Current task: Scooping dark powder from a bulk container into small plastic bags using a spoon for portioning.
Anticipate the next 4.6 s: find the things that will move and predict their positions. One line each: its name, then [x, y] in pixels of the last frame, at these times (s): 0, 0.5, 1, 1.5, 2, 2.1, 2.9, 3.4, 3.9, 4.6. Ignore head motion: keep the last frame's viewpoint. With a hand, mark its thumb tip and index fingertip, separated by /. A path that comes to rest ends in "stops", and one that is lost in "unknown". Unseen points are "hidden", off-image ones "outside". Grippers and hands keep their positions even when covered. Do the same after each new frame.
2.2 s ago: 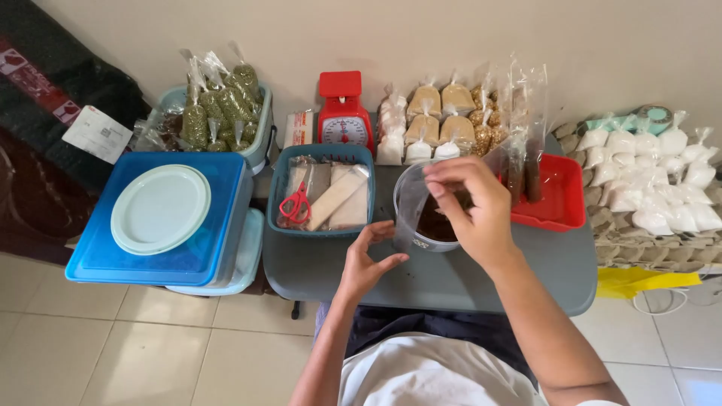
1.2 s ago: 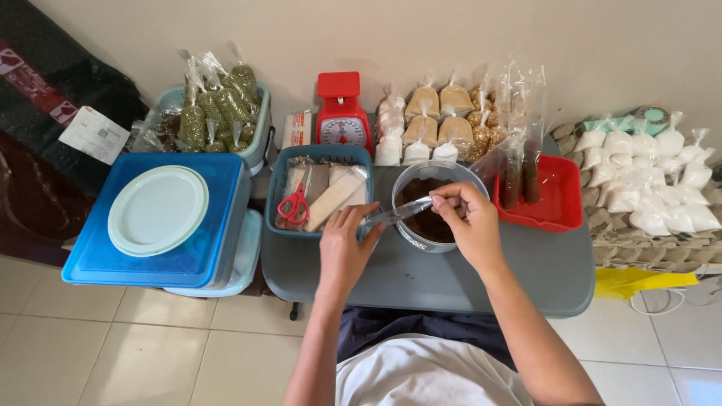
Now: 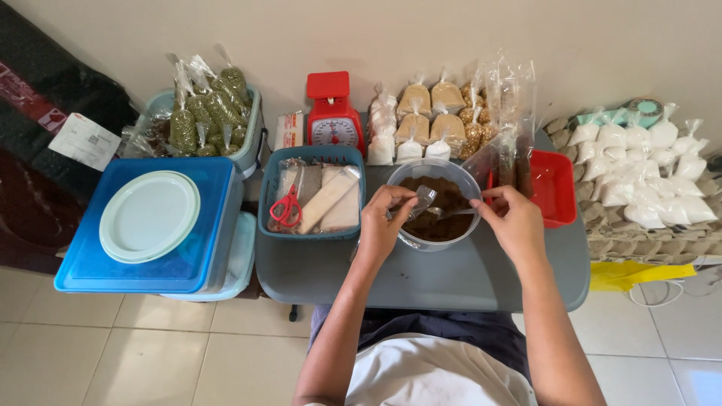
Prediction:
narrow clear plastic bag: [413, 208] [411, 210] [377, 211] [357, 233] [409, 219] [408, 218] [414, 216] [419, 217] stops
metal spoon: [460, 212] [457, 208] [446, 205] [450, 199] [448, 213] [446, 213] [482, 199] [496, 178] [492, 177] [480, 178]
left hand: [415, 200]/[413, 195] [419, 205]/[415, 198] [386, 198]/[382, 190] [369, 198]/[351, 178] [421, 204]/[417, 197] [420, 204]/[418, 196] [425, 204]/[422, 190] [433, 207]/[424, 192] [432, 208]/[422, 195] [435, 208]/[429, 198]
right hand: [473, 205]/[481, 199] [463, 203]/[466, 198] [445, 199]/[442, 189] [459, 196]/[454, 192] [443, 208]/[439, 206] [443, 207]/[437, 207] [521, 187]/[502, 189] [546, 158]/[523, 165] [534, 153]/[513, 163] [519, 150]/[499, 159]

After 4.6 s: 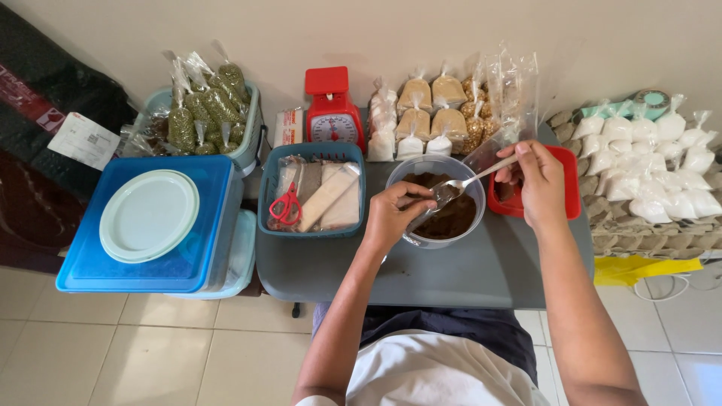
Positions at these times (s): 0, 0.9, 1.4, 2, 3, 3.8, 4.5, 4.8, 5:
narrow clear plastic bag: [420, 217] [414, 206] [413, 206] [416, 202] [417, 203] [418, 206] stops
metal spoon: [482, 174] [462, 167] [457, 167] [450, 171] [478, 193] [478, 201] [496, 156] [491, 157] [488, 159]
left hand: [436, 204]/[430, 194] [432, 184]/[433, 172] [429, 185]/[429, 174] [425, 180]/[425, 178] [423, 180]/[425, 179] [427, 183]/[427, 181] [430, 188]/[430, 185] stops
right hand: [522, 144]/[501, 154] [482, 149]/[473, 151] [465, 152]/[463, 157] [453, 161]/[456, 165] [479, 178]/[477, 184] [505, 169]/[488, 183] [541, 127]/[516, 138] [529, 128]/[508, 140] [524, 129]/[503, 141]

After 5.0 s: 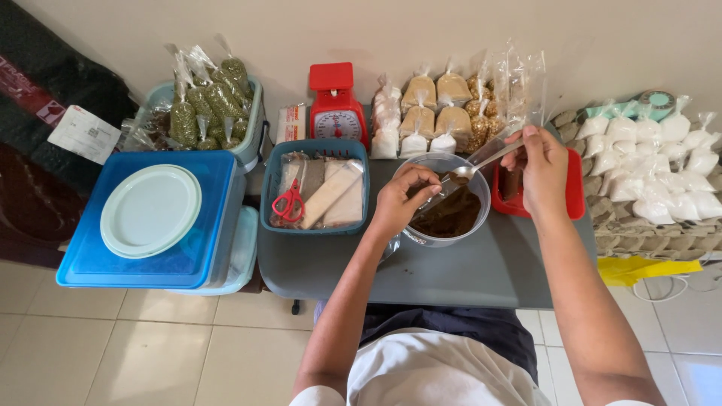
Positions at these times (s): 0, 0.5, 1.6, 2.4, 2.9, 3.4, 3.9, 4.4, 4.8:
narrow clear plastic bag: [426, 205] [425, 207] [427, 206] [426, 203] [433, 198] [426, 196] [424, 192] stops
metal spoon: [493, 158] [483, 162] [478, 164] [476, 163] [474, 166] [465, 166] [493, 163] [511, 165] [500, 176]
left hand: [438, 188]/[438, 184] [439, 187]/[438, 184] [441, 185]/[440, 181] [446, 189]/[432, 169] [440, 173]/[439, 168] [436, 178]/[441, 162] [439, 193]/[429, 171] [434, 185]/[426, 178] [431, 184]/[425, 182]
right hand: [530, 128]/[509, 141] [517, 129]/[497, 144] [513, 132]/[496, 147] [501, 135]/[488, 149] [498, 145]/[483, 157] [505, 156]/[487, 162] [543, 151]/[516, 155] [570, 155]/[541, 158] [535, 160]/[517, 167]

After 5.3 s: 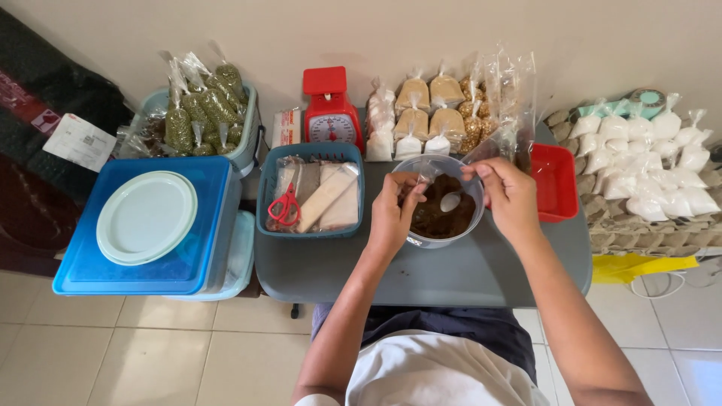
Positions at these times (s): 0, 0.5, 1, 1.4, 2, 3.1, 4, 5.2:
metal spoon: [466, 189] [439, 196] [456, 185] [473, 191] [473, 213] [495, 197] [490, 159] [469, 168]
right hand: [482, 163]/[466, 167] [442, 177]/[441, 173] [472, 166]/[462, 154] [475, 181]/[468, 182] [486, 192]/[477, 203] [525, 174]/[508, 184] [531, 132]/[511, 143] [497, 138]/[482, 152]

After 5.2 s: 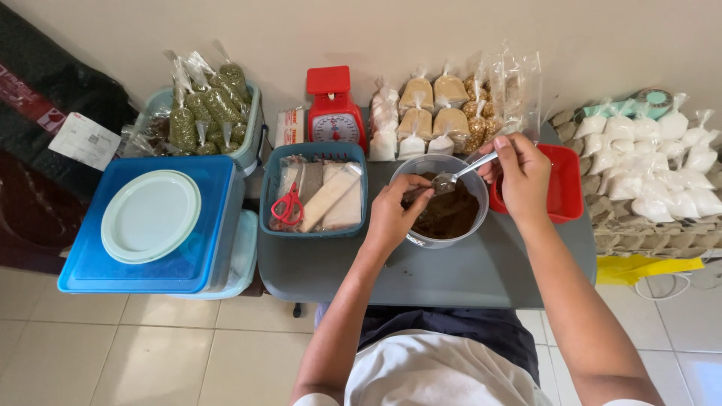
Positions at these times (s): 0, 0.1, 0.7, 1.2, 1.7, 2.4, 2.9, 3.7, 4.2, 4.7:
narrow clear plastic bag: [422, 197] [422, 198] [415, 190] [412, 189] [401, 185] [419, 186] stops
metal spoon: [472, 167] [471, 167] [448, 149] [445, 152] [486, 135] [473, 206] [477, 207] [495, 196] stops
left hand: [431, 193]/[427, 187] [431, 188]/[427, 184] [414, 170]/[415, 169] [406, 168]/[405, 168] [392, 170]/[394, 170] [420, 180]/[419, 176] stops
right hand: [500, 137]/[484, 152] [505, 133]/[488, 148] [455, 126]/[453, 142] [460, 141]/[451, 150] [549, 115]/[529, 124] [474, 193]/[472, 200] [495, 179]/[485, 193] [523, 170]/[508, 182] stops

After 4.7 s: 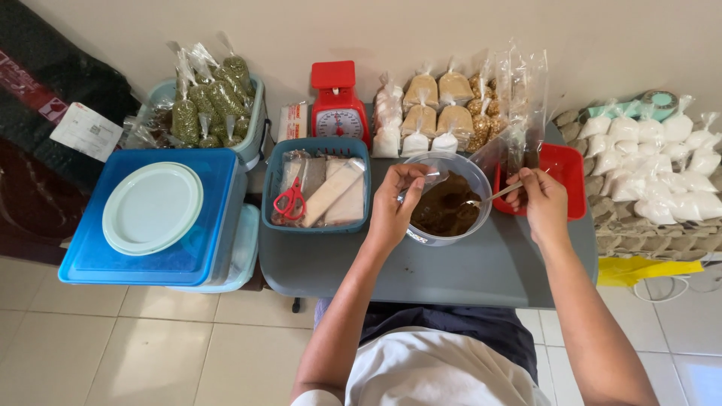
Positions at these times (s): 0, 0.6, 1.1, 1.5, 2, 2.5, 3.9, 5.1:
narrow clear plastic bag: [424, 184] [430, 183] [442, 181] [445, 179] [442, 183] [440, 184] [429, 184] [419, 179]
metal spoon: [496, 195] [500, 177] [521, 147] [515, 150] [499, 154] [492, 154] [472, 157] [518, 148]
left hand: [421, 180]/[421, 178] [424, 178]/[426, 176] [438, 178]/[440, 174] [439, 178]/[441, 175] [445, 175]/[443, 171] [440, 175]/[438, 171] [450, 178]/[435, 158] [423, 177]/[424, 173]
right hand: [525, 171]/[509, 181] [542, 151]/[523, 160] [573, 116]/[548, 130] [560, 118]/[539, 135] [539, 117]/[519, 134] [530, 115]/[510, 132] [485, 129]/[477, 145] [579, 133]/[555, 138]

